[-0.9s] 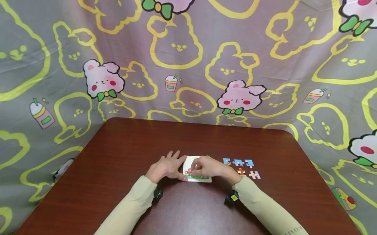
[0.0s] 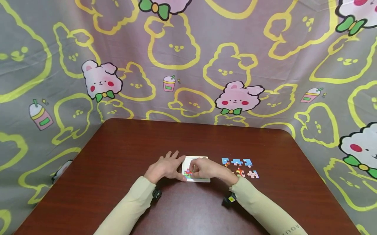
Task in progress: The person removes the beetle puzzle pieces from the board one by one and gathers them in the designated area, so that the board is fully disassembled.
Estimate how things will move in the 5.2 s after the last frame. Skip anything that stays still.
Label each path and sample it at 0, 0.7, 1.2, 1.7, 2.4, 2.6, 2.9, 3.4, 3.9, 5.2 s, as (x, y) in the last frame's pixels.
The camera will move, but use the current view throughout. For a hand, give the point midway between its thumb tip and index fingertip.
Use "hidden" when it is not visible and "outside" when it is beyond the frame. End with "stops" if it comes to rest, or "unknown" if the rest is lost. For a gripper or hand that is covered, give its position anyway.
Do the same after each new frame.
pink flower puzzle piece: (188, 173) (189, 172) (189, 172) (201, 171) (221, 176) (226, 181) (230, 185) stops
right hand: (192, 175) (192, 173) (193, 172) (205, 170) (225, 175) (229, 179) (233, 182) (235, 183) (233, 183) (200, 173)

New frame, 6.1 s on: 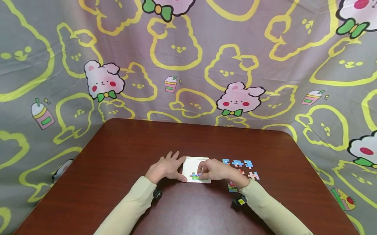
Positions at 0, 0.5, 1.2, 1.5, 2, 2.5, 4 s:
green and blue puzzle piece: (195, 176) (195, 177) (195, 176) (195, 176) (195, 176) (201, 176) (229, 181)
right hand: (199, 177) (199, 177) (199, 177) (199, 176) (198, 176) (204, 175) (230, 180)

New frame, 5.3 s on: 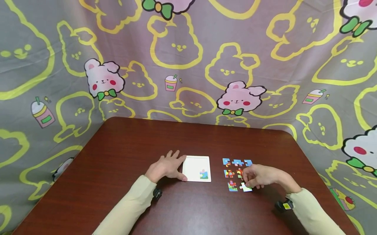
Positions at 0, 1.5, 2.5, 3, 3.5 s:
right hand: (247, 186) (216, 170) (205, 177) (205, 176) (208, 172)

